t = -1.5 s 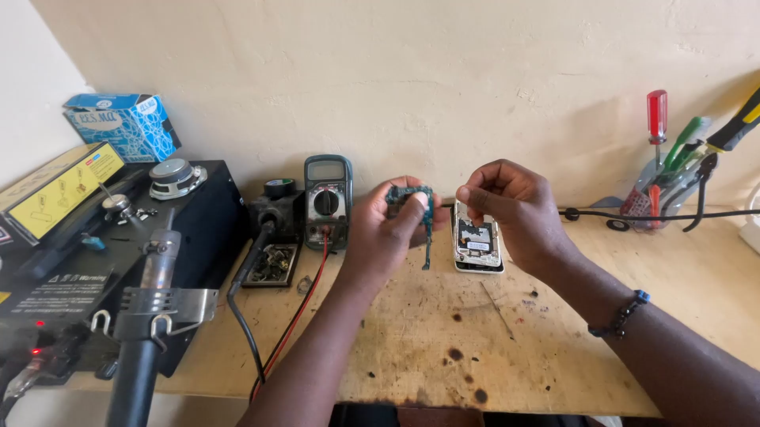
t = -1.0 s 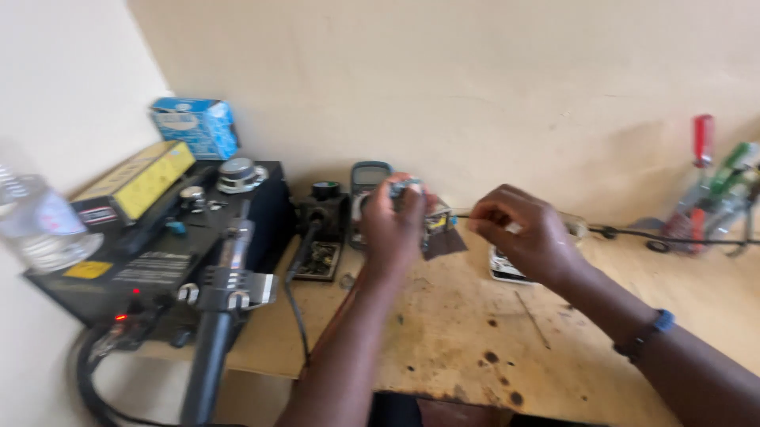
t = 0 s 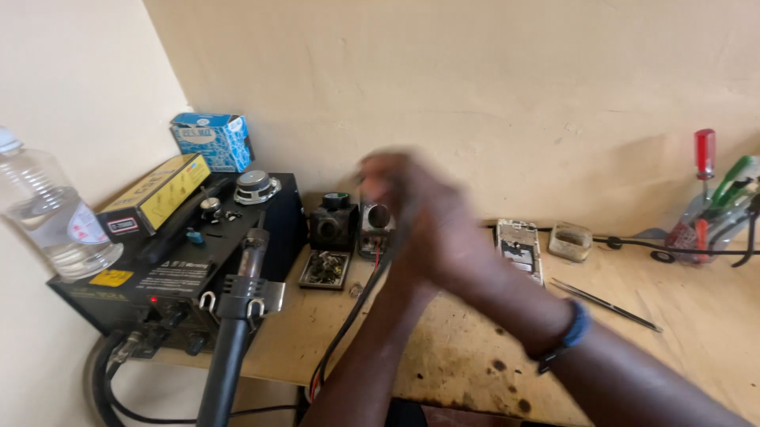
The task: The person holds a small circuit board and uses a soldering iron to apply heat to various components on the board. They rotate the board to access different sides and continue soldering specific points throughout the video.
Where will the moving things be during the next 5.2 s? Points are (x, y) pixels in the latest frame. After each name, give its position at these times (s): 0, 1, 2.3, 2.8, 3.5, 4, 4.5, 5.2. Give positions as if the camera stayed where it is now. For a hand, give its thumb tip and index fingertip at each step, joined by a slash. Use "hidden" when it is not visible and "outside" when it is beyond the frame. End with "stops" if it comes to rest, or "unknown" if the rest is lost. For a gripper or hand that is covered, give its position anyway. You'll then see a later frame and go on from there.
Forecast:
black corded soldering iron: (401, 213) (496, 205) (510, 200) (514, 207) (500, 231) (500, 234) stops
left hand: (460, 225)/(453, 230) (452, 243)/(446, 250) (452, 249)/(451, 254) stops
right hand: (367, 199)/(365, 187) (484, 219)/(486, 210) (496, 211)/(495, 208) (504, 216)/(502, 211) (489, 229)/(492, 224) (490, 233)/(489, 230) stops

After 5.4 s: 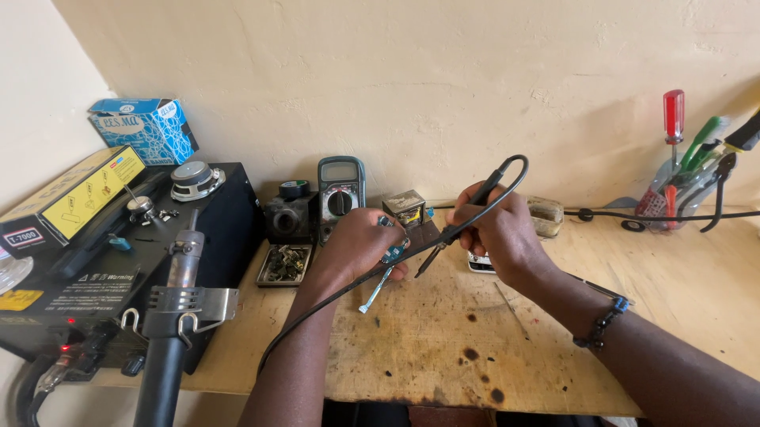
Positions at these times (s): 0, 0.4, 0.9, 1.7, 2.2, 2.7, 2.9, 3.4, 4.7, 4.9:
small blue-green circuit board: (393, 254) (394, 235) stops
black corded soldering iron: (463, 215) (498, 182) (479, 186) (475, 189) (474, 190) (472, 194) (470, 195) (467, 200) stops
left hand: (406, 238)/(407, 238) (399, 217)/(403, 213) (400, 212)/(404, 204) (402, 216)/(408, 208) stops
right hand: (452, 214)/(453, 215) (481, 179)/(493, 173) (464, 192)/(469, 184) (462, 196)/(466, 188) (460, 197)/(466, 189) (458, 200)/(463, 193) (457, 201)/(462, 192) (453, 204)/(458, 195) stops

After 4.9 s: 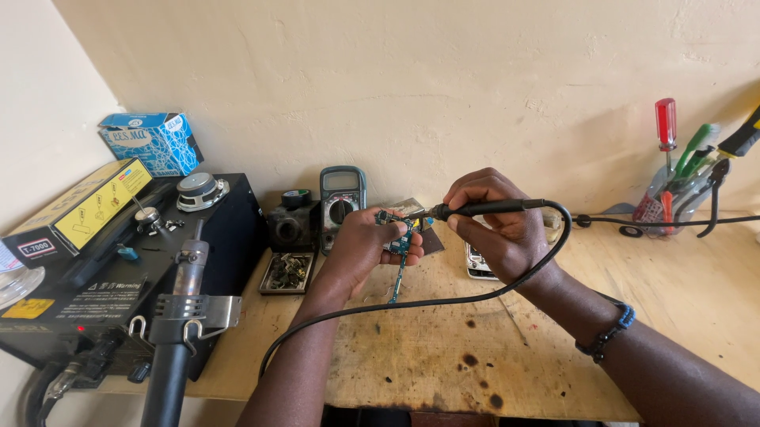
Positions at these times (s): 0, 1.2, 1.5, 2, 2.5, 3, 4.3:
black corded soldering iron: (463, 210) (478, 210) (464, 223) (459, 227) (457, 228) (489, 200) (471, 207)
left hand: (404, 227)/(408, 219) (393, 218)/(397, 211) (391, 217)/(395, 210) (393, 217)/(396, 210) (394, 218)/(397, 211) (398, 222)/(401, 215) (400, 225)/(403, 218)
right hand: (447, 214)/(451, 206) (461, 217)/(463, 213) (449, 227)/(447, 224) (445, 230)/(442, 228) (445, 232)/(440, 228) (471, 200)/(474, 197) (453, 210)/(458, 203)

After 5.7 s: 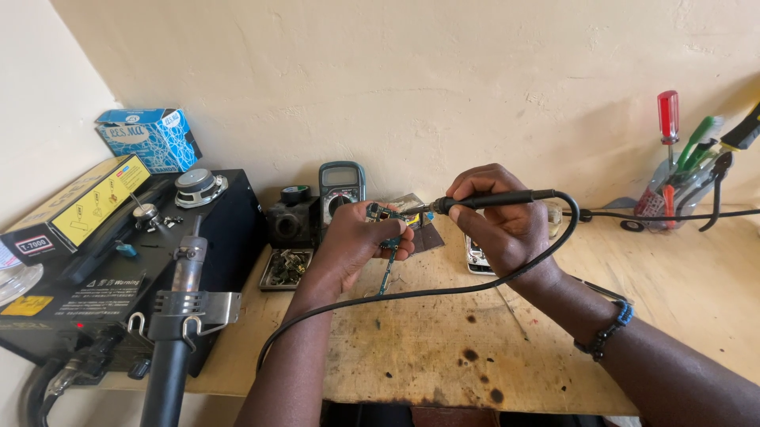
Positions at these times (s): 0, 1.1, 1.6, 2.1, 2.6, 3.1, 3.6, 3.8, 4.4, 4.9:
small blue-green circuit board: (391, 240) (391, 240) (384, 203) (394, 215) (398, 216) (399, 211) (379, 199) stops
black corded soldering iron: (469, 203) (469, 205) (492, 184) (471, 209) (459, 211) (462, 214) (485, 193) (480, 188) (477, 196) (476, 198)
left hand: (405, 226)/(404, 217) (406, 226)/(403, 216) (403, 207)/(396, 191) (426, 220)/(416, 203) (425, 221)/(414, 203) (424, 217)/(414, 199) (407, 203)/(402, 188) (401, 202)/(397, 187) (399, 209)/(395, 185) (400, 208)/(395, 185)
right hand: (450, 206)/(456, 199) (452, 206)/(458, 199) (473, 180)/(480, 172) (446, 204)/(433, 203) (435, 214)/(423, 213) (441, 208)/(430, 206) (466, 185)/(475, 181) (459, 189)/(468, 180) (455, 193)/(466, 183) (454, 196)/(463, 187)

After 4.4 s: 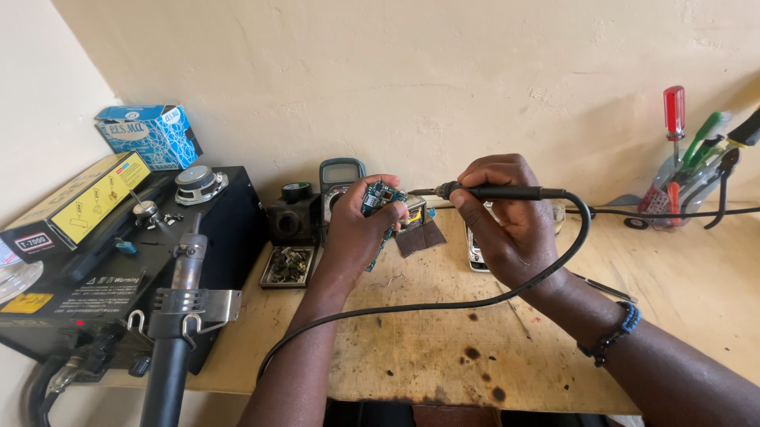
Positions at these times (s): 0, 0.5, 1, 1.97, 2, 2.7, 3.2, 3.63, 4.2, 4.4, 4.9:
black corded soldering iron: (479, 192) (477, 194) (478, 196) (472, 201) (472, 201) (467, 204) stops
left hand: (400, 206)/(396, 182) (401, 205)/(396, 182) (402, 210)/(393, 185) (402, 215)/(387, 173) (402, 215)/(387, 173) (400, 216)/(385, 173) (401, 218)/(386, 176) (402, 217)/(384, 170) stops
right hand: (457, 190)/(468, 179) (456, 192)/(465, 183) (457, 194)/(466, 186) (449, 202)/(458, 193) (449, 202)/(458, 193) (446, 205)/(453, 197) (445, 206)/(452, 198) (445, 207)/(450, 202) stops

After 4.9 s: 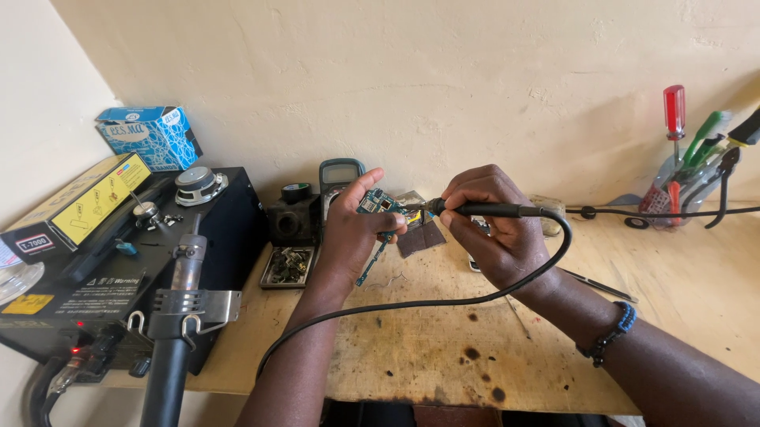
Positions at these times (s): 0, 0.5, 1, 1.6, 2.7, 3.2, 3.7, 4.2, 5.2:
black corded soldering iron: (464, 209) (474, 203) (466, 207) (465, 208) (464, 211) (463, 211) (461, 212) (462, 213) (469, 193)
left hand: (403, 217)/(382, 168) (401, 215)/(380, 166) (401, 218)/(382, 166) (401, 220)/(382, 166) (403, 222)/(386, 174) (403, 223)/(383, 172) (403, 223)/(376, 170) (402, 222)/(371, 168) (405, 201)/(395, 182)

